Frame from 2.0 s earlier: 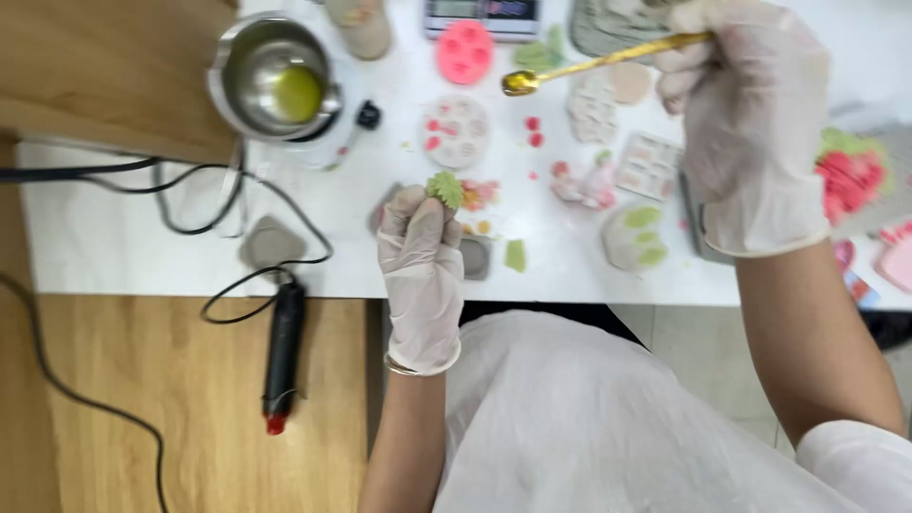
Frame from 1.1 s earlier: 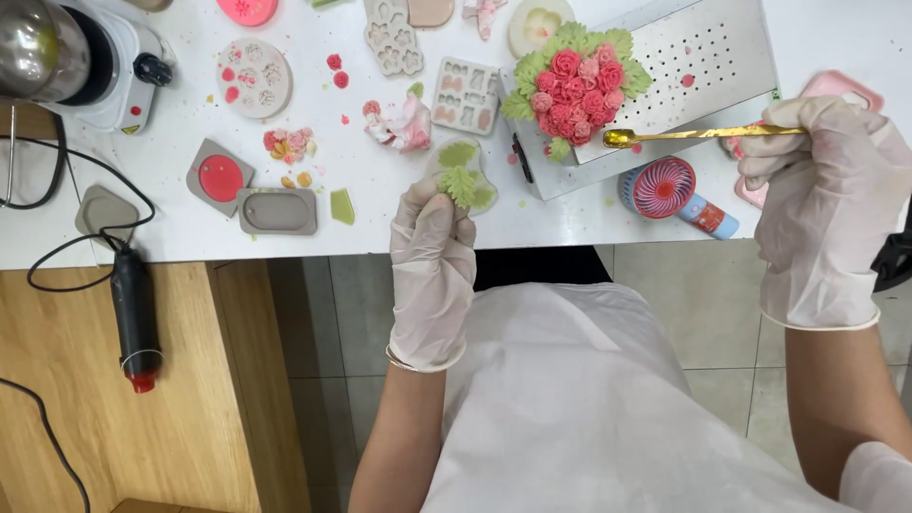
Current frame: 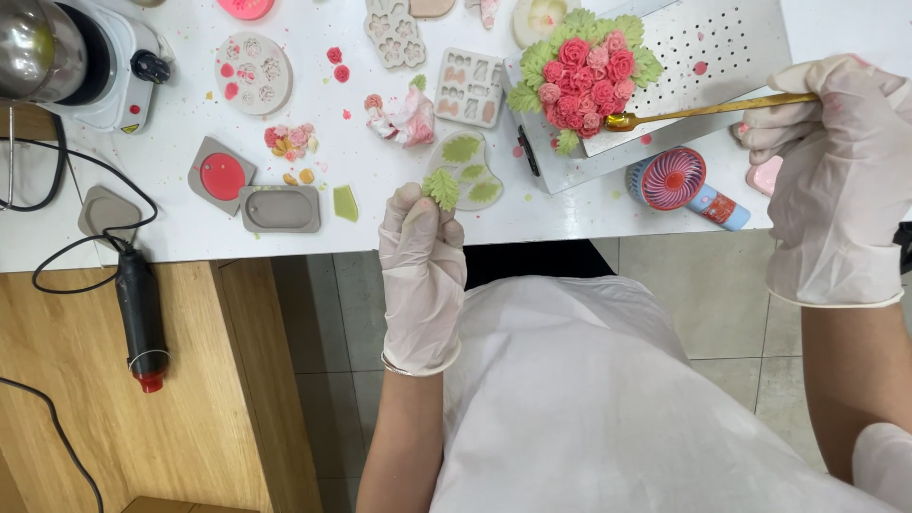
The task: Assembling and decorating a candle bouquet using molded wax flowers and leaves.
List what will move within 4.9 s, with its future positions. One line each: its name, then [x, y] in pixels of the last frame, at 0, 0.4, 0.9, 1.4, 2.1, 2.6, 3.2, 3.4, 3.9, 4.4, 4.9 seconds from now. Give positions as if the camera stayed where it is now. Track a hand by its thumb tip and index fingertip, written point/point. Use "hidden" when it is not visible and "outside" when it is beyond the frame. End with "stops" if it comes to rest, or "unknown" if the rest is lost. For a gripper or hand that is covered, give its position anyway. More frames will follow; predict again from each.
long gold spoon: [721, 107] [721, 101] [783, 90] [104, 77] [35, 63] [35, 63] hidden hidden hidden hidden hidden
green wax leaf: [440, 188] [439, 192] [433, 198] [251, 227] [185, 131] [526, 136] [642, 132] [645, 131] [626, 110] [620, 113] [620, 115]
left hand: [422, 210]/[413, 194] [423, 212]/[412, 197] [416, 217]/[403, 202] [247, 251]/[229, 243] [182, 157]/[168, 153] [507, 170]/[491, 145] [634, 166]/[610, 150] [643, 163]/[617, 147] [628, 141]/[607, 130] [624, 143]/[604, 131] [623, 145]/[603, 140]
right hand: [812, 77]/[789, 104] [818, 65]/[790, 101] [883, 72]/[899, 123] [121, 30]/[143, 56] [166, 80]/[170, 81] [548, 153]/[542, 147] [656, 153]/[657, 132] [687, 120]/[657, 125] [655, 97]/[644, 113] [647, 104]/[641, 111] [642, 102]/[642, 112]

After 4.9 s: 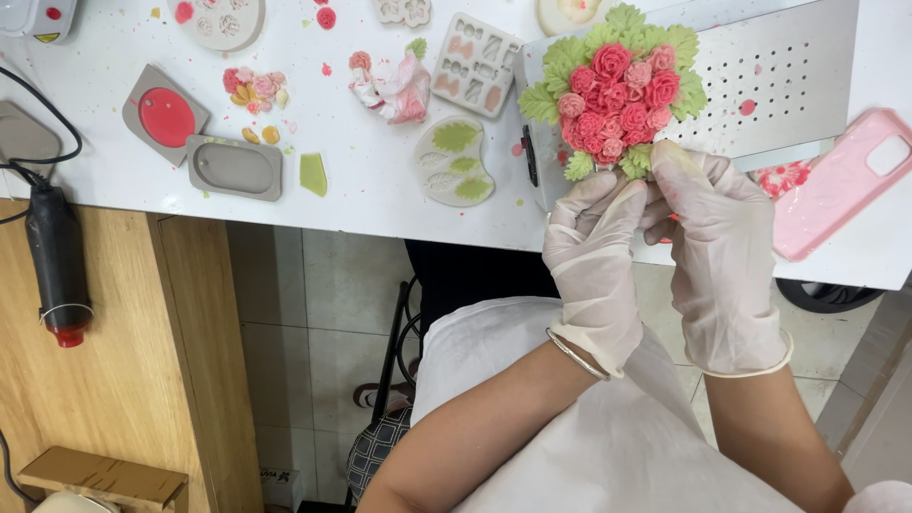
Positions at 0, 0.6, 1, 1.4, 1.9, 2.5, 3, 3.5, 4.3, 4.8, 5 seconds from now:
right hand: [669, 156]/[664, 163] [667, 153]/[667, 163] [671, 151]/[671, 163] [675, 145]/[670, 163] [746, 134]/[701, 164] [748, 142]/[715, 173] [753, 144]/[712, 173] [755, 147]/[713, 167] [754, 147]/[719, 167] stops

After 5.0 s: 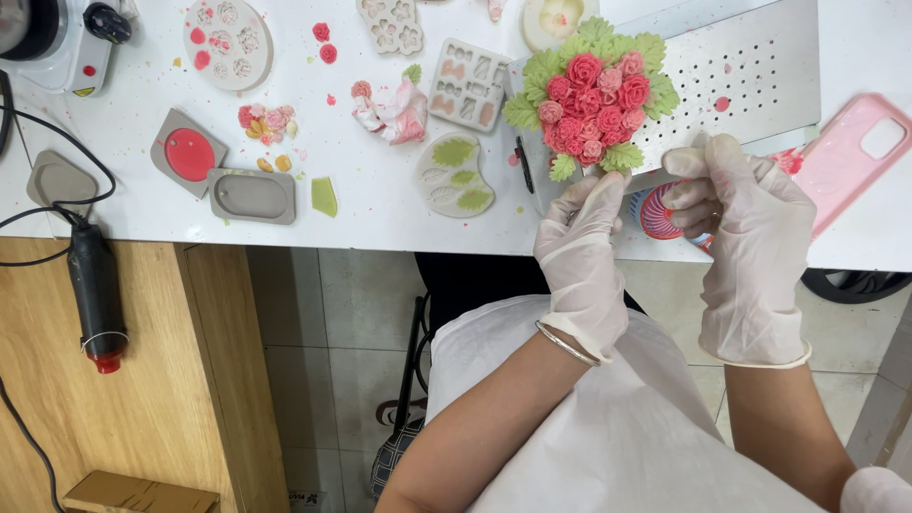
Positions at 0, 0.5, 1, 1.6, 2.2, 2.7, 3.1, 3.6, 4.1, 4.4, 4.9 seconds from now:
small green wax leaf: [412, 73] [412, 73] [412, 73] [412, 73] [412, 73] [412, 73] [412, 73] [412, 73] [412, 73] [412, 73] [378, 76]
left hand: [615, 184]/[598, 187] [613, 184]/[597, 187] [615, 184]/[599, 187] [615, 184]/[601, 187] [613, 185]/[603, 184] [567, 224]/[568, 217] [388, 105]/[468, 82] [426, 76]/[503, 69] [423, 136]/[463, 117] [323, 178]/[303, 162] [392, 60]/[381, 43]
right hand: [720, 138]/[690, 157] [717, 137]/[687, 159] [718, 138]/[689, 163] [720, 139]/[688, 164] [718, 142]/[686, 167] [740, 149]/[699, 172] [778, 189]/[739, 207] [792, 204]/[743, 223] [775, 201]/[737, 206] [682, 228]/[646, 238] [512, 295]/[482, 307]

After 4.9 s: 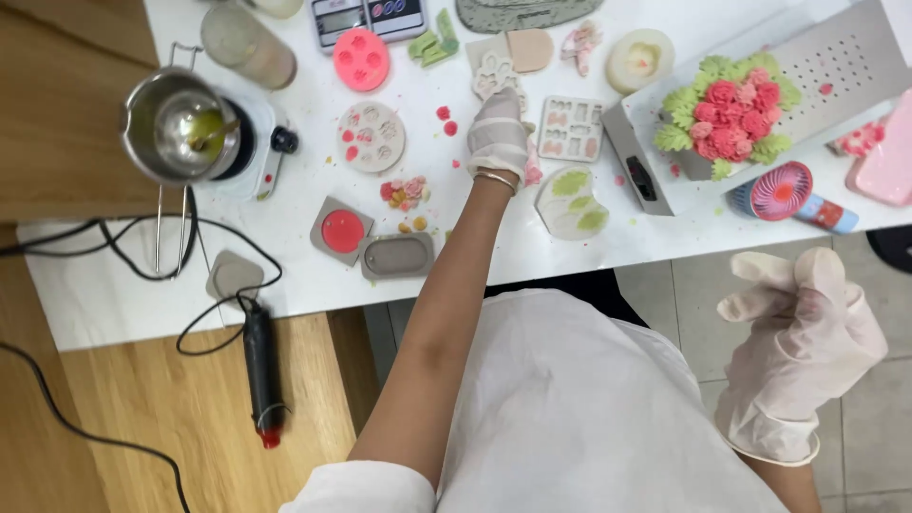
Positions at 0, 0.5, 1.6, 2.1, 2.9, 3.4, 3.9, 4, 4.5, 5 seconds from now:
small green wax leaf: [541, 133] [535, 138] hidden hidden hidden hidden hidden hidden hidden [405, 487]
yellow craft knife: hidden hidden hidden outside outside outside outside outside outside [414, 487]
left hand: [525, 120]/[515, 107] [521, 124]/[529, 111] [459, 343]/[462, 328] [397, 445]/[394, 426] outside outside outside outside outside [420, 488]/[407, 452]
right hand: [827, 268]/[774, 289] [691, 218]/[672, 219] [546, 310]/[547, 278] [475, 315]/[443, 324] [428, 467]/[408, 440] [425, 472]/[411, 475] [415, 471]/[402, 479] [418, 476]/[405, 481] outside [382, 464]/[383, 459]

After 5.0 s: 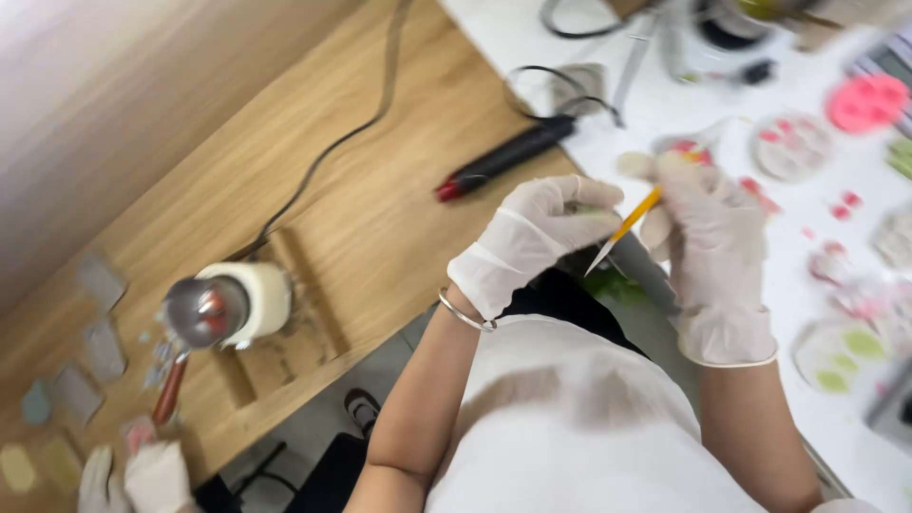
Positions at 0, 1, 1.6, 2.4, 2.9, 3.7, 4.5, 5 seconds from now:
small green wax leaf: [591, 212] outside outside outside outside outside outside outside
yellow craft knife: [637, 212] outside outside outside outside outside outside outside
left hand: [611, 223]/[619, 203] outside outside outside outside outside outside outside
right hand: [650, 173]/[623, 178] outside outside outside outside outside outside outside

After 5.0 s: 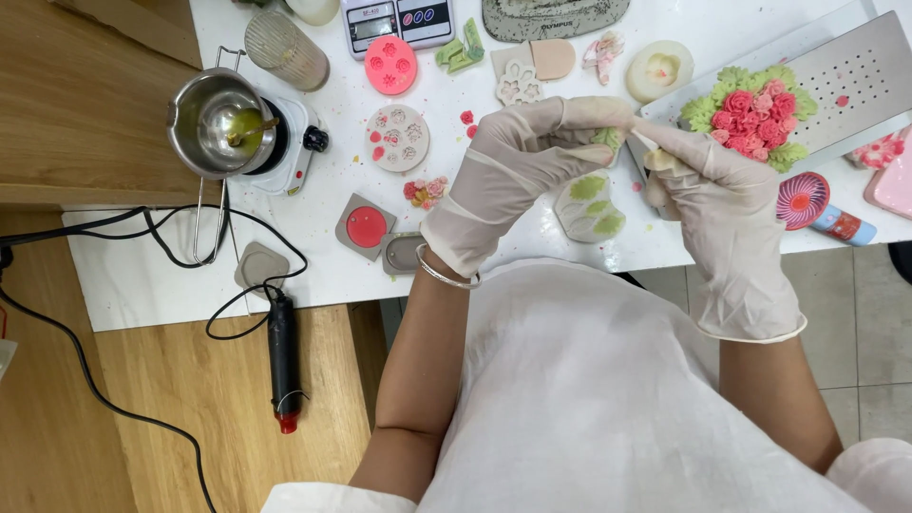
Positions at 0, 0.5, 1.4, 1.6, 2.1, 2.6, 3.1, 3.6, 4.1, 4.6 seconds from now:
small green wax leaf: [608, 138] [612, 140] [623, 122] [624, 124] [622, 114] [623, 118] [627, 114] [632, 122] [604, 117] [524, 166]
left hand: [606, 159]/[619, 118] [606, 158]/[617, 122] [611, 135]/[623, 94] [612, 139]/[626, 102] [614, 131]/[621, 90] [615, 132]/[623, 95] [612, 133]/[623, 91] [620, 137]/[629, 103] [581, 104]/[590, 93] [516, 154]/[520, 131]
right hand: [643, 160]/[643, 128] [637, 155]/[632, 135] [647, 165]/[643, 132] [643, 168]/[641, 137] [650, 154]/[654, 121] [643, 165]/[642, 134] [651, 157]/[657, 119] [651, 153]/[653, 119] [661, 147]/[658, 119] [517, 225]/[486, 213]

